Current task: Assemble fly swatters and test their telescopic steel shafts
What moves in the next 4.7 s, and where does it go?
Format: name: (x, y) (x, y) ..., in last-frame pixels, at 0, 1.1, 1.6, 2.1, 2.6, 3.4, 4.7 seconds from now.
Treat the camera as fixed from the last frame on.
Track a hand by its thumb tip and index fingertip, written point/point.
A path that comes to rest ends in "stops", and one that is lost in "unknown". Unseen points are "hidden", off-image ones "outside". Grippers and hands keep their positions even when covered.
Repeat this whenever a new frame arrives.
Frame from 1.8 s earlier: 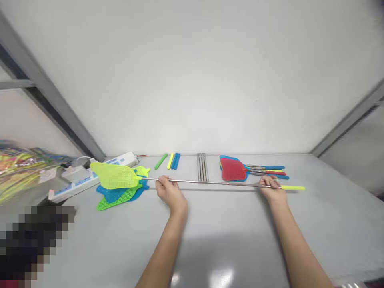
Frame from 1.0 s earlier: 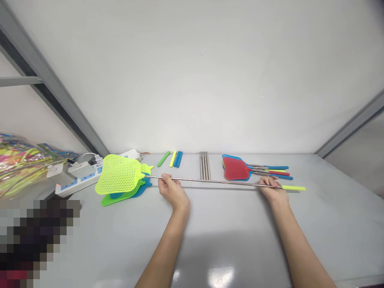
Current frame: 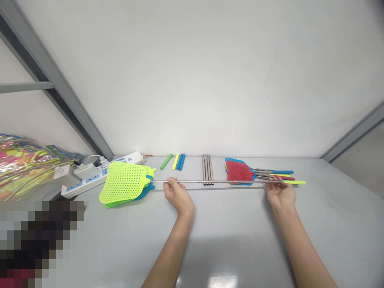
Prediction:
neon yellow fly swatter with telescopic steel shaft: (203, 182) (208, 178) (219, 177) (237, 185) (238, 187) (239, 189) (244, 191)
left hand: (170, 178)/(177, 181) (175, 176)/(181, 178) (189, 180)/(191, 180) (206, 179)/(216, 187) (215, 185)/(216, 199) (217, 186)/(216, 198) (220, 188)/(226, 200)
right hand: (280, 183)/(281, 178) (286, 177)/(288, 175) (257, 171)/(253, 168) (246, 173)/(239, 182) (240, 178)/(247, 197) (237, 180)/(244, 199) (232, 182)/(231, 202)

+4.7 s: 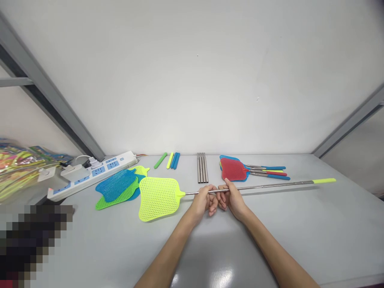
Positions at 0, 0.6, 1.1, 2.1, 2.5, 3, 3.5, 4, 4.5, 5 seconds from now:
neon yellow fly swatter with telescopic steel shaft: (237, 188) (230, 188) (227, 188) (231, 184) (223, 182) (226, 187) (226, 187) (225, 187) (225, 188) (232, 189)
left hand: (214, 186)/(220, 198) (215, 187)/(221, 207) (215, 186)/(223, 207) (190, 176)/(201, 185) (162, 181)/(181, 176) (159, 182)/(174, 177) (163, 187)/(178, 183) (165, 189)/(180, 185) (166, 190)/(181, 186) (168, 189)/(184, 187)
right hand: (225, 180)/(224, 200) (226, 177)/(222, 192) (225, 177)/(222, 192) (241, 174)/(243, 185) (238, 173)/(241, 185) (228, 177)/(232, 198) stops

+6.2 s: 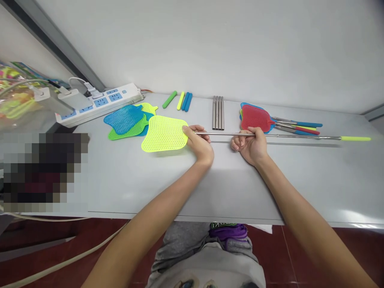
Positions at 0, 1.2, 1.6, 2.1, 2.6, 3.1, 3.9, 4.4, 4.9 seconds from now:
neon yellow fly swatter with telescopic steel shaft: (252, 135) (264, 141) (261, 141) (267, 141) (269, 141) (269, 138) (256, 130) (257, 138) (260, 140)
left hand: (183, 127)/(200, 130) (189, 132)/(208, 134) (193, 134)/(212, 135) (196, 136)/(215, 134) (199, 135)/(217, 135) (202, 131)/(215, 134) (190, 126)/(203, 128) (193, 137)/(209, 135) (194, 140)/(211, 139)
right hand: (250, 127)/(249, 143) (236, 131)/(234, 150) (235, 131)/(230, 152) (233, 132)/(227, 154) (233, 132)/(228, 154) (232, 129)/(234, 146) (261, 120)/(259, 134) (267, 126)/(260, 139) (267, 130)/(258, 143)

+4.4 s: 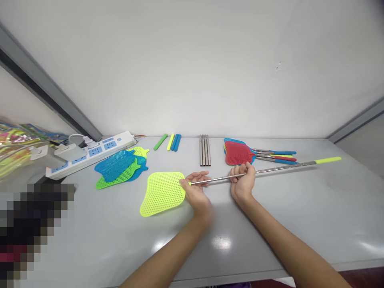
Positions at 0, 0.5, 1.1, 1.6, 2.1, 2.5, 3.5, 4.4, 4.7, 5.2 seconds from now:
neon yellow fly swatter with telescopic steel shaft: (241, 175) (244, 178) (248, 179) (251, 182) (254, 184) (245, 179) stops
left hand: (183, 180)/(198, 176) (184, 183)/(200, 180) (186, 182)/(203, 180) (190, 181)/(206, 182) (192, 181)/(209, 183) (192, 179)/(208, 182) (192, 175)/(207, 181) stops
right hand: (249, 162)/(246, 175) (249, 166)/(244, 179) (246, 169)/(242, 181) (244, 171)/(239, 184) (241, 174)/(236, 186) (239, 169)/(235, 183) stops

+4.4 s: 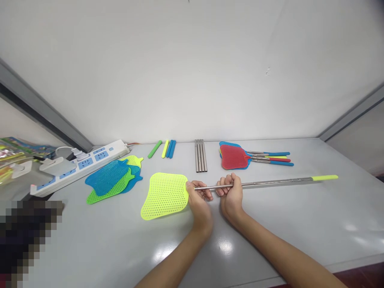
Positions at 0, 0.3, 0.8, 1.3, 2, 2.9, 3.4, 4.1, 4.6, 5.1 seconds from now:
neon yellow fly swatter with telescopic steel shaft: (241, 185) (239, 184) (240, 184) (241, 183) (241, 182) (248, 182) (246, 181) (245, 180) stops

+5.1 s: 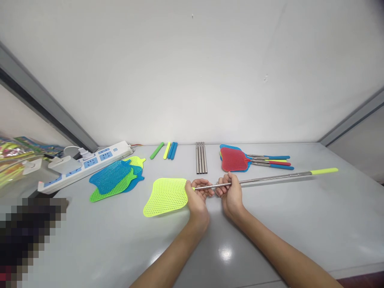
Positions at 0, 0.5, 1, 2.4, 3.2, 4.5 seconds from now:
neon yellow fly swatter with telescopic steel shaft: (242, 182) (245, 186) (245, 187) (239, 186) (235, 185) (245, 183)
left hand: (190, 181)/(204, 183) (194, 181)/(214, 184) (196, 181)/(214, 176) (204, 183)/(217, 177) (183, 178)/(201, 174) (184, 184)/(201, 182)
right hand: (229, 174)/(229, 186) (225, 177)/(225, 192) (223, 178)/(221, 195) (215, 183)/(215, 202) (214, 176)/(218, 190) (213, 180)/(218, 203)

